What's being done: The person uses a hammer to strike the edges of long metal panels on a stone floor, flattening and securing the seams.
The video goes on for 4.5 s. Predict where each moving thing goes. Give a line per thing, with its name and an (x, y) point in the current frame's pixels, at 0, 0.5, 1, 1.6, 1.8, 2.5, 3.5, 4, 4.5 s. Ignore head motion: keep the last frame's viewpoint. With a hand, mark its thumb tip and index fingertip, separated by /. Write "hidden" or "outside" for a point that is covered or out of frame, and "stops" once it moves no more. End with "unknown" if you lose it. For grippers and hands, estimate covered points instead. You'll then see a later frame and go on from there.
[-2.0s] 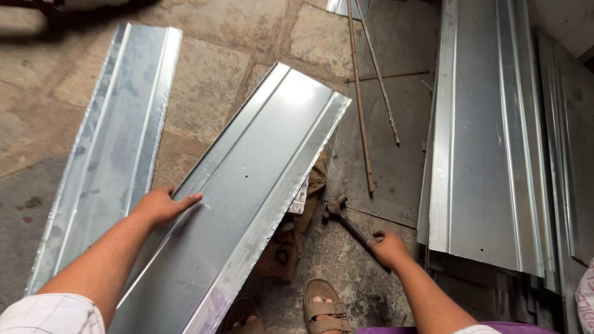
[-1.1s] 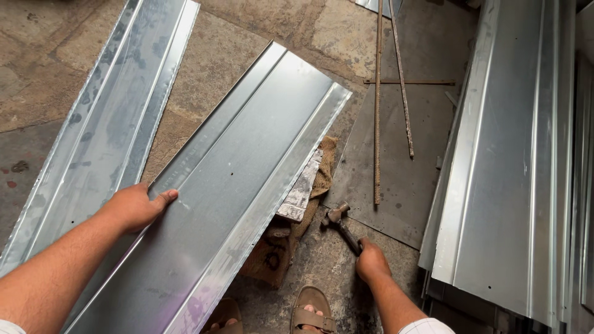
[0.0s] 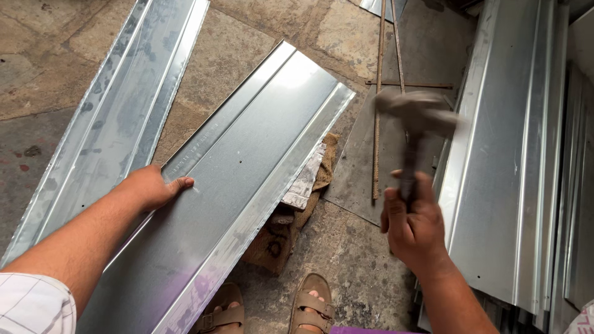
ball-peen hammer: (413, 148) (377, 146) (371, 155) (424, 191) (321, 196) (335, 176) (403, 166) (337, 173) (334, 178)
long ribbed galvanized metal panel: (212, 202) (213, 202) (217, 199) (219, 193) (219, 193) (226, 189) (218, 188) (243, 177) (247, 164)
left hand: (194, 182)/(154, 176) (195, 181)/(156, 177) (199, 179)/(161, 176) (208, 169)/(169, 164) (209, 169)/(171, 164) (214, 161)/(177, 157) (180, 188)/(142, 185) (206, 163)/(171, 158) (218, 153)/(182, 145)
right hand: (383, 197)/(380, 189) (362, 191)/(368, 182) (354, 196)/(360, 192) (371, 216)/(379, 207) (328, 227)/(332, 220) (341, 223)/(340, 211) (370, 225)/(375, 216) (341, 222)/(342, 215) (335, 222)/(336, 219)

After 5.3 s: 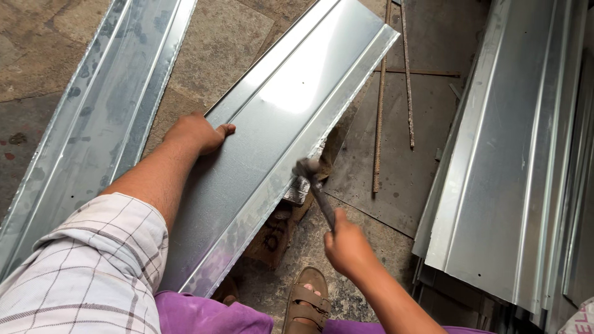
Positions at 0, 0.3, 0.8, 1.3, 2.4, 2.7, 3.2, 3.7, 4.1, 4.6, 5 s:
ball-peen hammer: (321, 197) (318, 201) (408, 179) (413, 156) (397, 205) (319, 205) (323, 210) (415, 169) (364, 170) (347, 170) (325, 206)
long ribbed galvanized metal panel: (262, 144) (253, 154) (257, 151) (265, 146) (271, 139) (264, 139) (246, 151) (258, 150) (260, 151) (255, 138) (264, 132)
left hand: (235, 128)/(196, 118) (209, 160)/(172, 148) (210, 164)/(169, 152) (222, 154)/(181, 141) (227, 133)/(191, 132) (222, 153)/(187, 126) (146, 242)/(109, 191) (173, 214)/(138, 185) (174, 209)/(139, 179) (161, 219)/(122, 188) (184, 200)/(140, 177)
right hand: (332, 234)/(334, 223) (328, 239)/(336, 217) (370, 224)/(383, 214) (377, 207)/(387, 203) (361, 235)/(371, 230) (337, 249)/(341, 231) (338, 249)/(342, 231) (374, 218)/(379, 214) (361, 221)/(363, 212) (353, 219)/(358, 203) (338, 244)/(343, 228)

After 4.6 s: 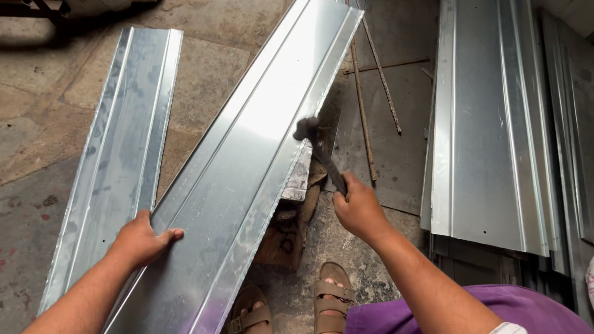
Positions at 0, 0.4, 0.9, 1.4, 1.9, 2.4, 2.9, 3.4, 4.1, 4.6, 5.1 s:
ball-peen hammer: (325, 160) (314, 193) (323, 191) (328, 153) (327, 153) (335, 151) (344, 175) (324, 195) (351, 215) (359, 241) (354, 262)
long ribbed galvanized metal panel: (249, 156) (255, 149) (251, 151) (254, 132) (252, 132) (255, 127) (256, 110) (253, 109) (253, 110) (251, 143) (271, 156)
left hand: (183, 237)/(147, 218) (199, 218)/(160, 207) (208, 211)/(169, 202) (212, 197)/(180, 210) (221, 187)/(193, 206) (227, 175)/(207, 195) (229, 153)/(212, 174) (225, 153)/(212, 173) (205, 156)/(211, 167) (215, 204)/(213, 210) (250, 195)/(248, 202)
right hand: (338, 198)/(340, 185) (332, 222)/(334, 209) (335, 223)/(336, 214) (348, 202)/(345, 192) (342, 195)/(340, 180) (339, 196)/(343, 189) (344, 207)/(347, 193) (343, 226)/(344, 216) (358, 246)/(358, 232) (342, 231)/(351, 217) (513, 200)/(496, 194)

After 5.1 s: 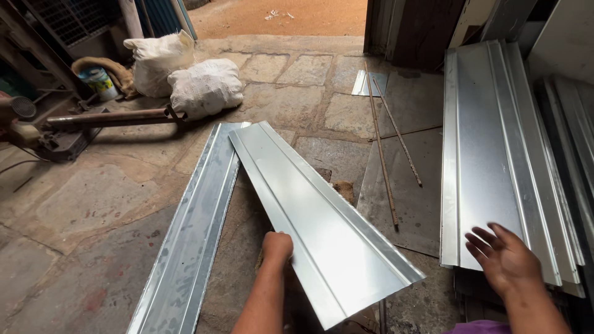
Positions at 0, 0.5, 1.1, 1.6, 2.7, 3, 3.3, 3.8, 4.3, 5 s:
long ribbed galvanized metal panel: (302, 202) (390, 206) (448, 243) (423, 237) (401, 238) (305, 225) (250, 229) (273, 199) (272, 204) (281, 188)
left hand: (286, 232)/(285, 238) (389, 231)/(393, 225) (471, 279)/(499, 300) (337, 237)/(323, 225) (305, 212)/(307, 210) (258, 261)/(261, 260) (276, 255)/(278, 250) (285, 258)/(285, 245) (277, 281)/(274, 256) (280, 268)/(286, 237)
right hand: (497, 227)/(488, 225) (390, 279)/(397, 261) (370, 227)/(369, 229) (407, 232)/(406, 227) (472, 265)/(458, 261) (391, 196)/(384, 201) (343, 225)/(345, 223) (375, 245)/(374, 243) (328, 280)/(328, 269) (354, 291)/(356, 282)

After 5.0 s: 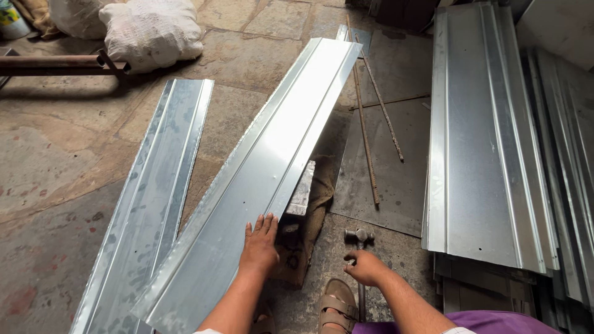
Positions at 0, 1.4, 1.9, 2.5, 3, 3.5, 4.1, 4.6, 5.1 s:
long ribbed galvanized metal panel: (267, 162) (269, 144) (260, 128) (259, 131) (238, 131) (233, 127) (236, 123) (240, 116) (232, 120)
left hand: (268, 249)/(274, 216) (282, 257)/(282, 225) (299, 218)/(287, 202) (289, 244)/(285, 222) (289, 275)/(287, 229) (288, 260)/(286, 218) (283, 267)/(285, 224) (292, 248)/(289, 208) (301, 246)/(285, 203)
right hand: (345, 269)/(347, 258) (338, 264)/(338, 256) (323, 239)/(321, 239) (298, 261)/(303, 267) (306, 246)/(309, 257) (338, 216)/(335, 220) (301, 245)/(307, 262) (303, 229)/(311, 246) (318, 230)/(323, 250)

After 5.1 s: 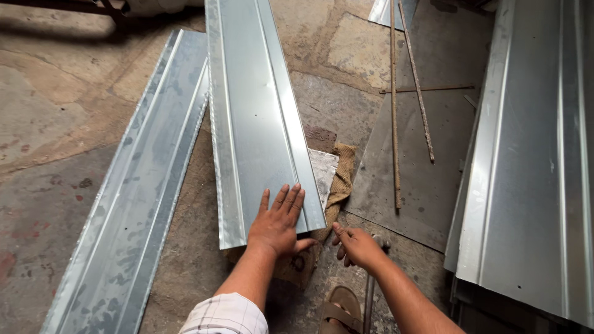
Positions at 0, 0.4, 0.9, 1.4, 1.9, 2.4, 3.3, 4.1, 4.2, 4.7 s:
ball-peen hammer: (372, 272) (378, 269) (377, 268) (376, 262) (376, 262) (376, 262) (376, 262) (387, 256) (376, 211) (329, 225)
long ribbed galvanized metal panel: (249, 82) (255, 86) (255, 88) (250, 89) (254, 88) (265, 78) (273, 82) (273, 84) (273, 82) (268, 79)
left hand: (316, 245)/(302, 192) (316, 243)/(306, 189) (316, 243)/(302, 192) (311, 243)/(292, 191) (309, 235)/(301, 189) (326, 244)/(313, 194) (318, 228)/(306, 177) (318, 226)/(306, 177) (319, 226)/(307, 177) (322, 223)/(308, 177)
right hand: (335, 226)/(336, 246) (372, 272)/(389, 269) (376, 268)/(395, 259) (328, 199)/(335, 201) (317, 214)/(327, 196) (335, 221)/(335, 213) (383, 228)/(390, 233) (380, 243)/(380, 244) (381, 228)/(386, 208) (362, 234)/(355, 216)

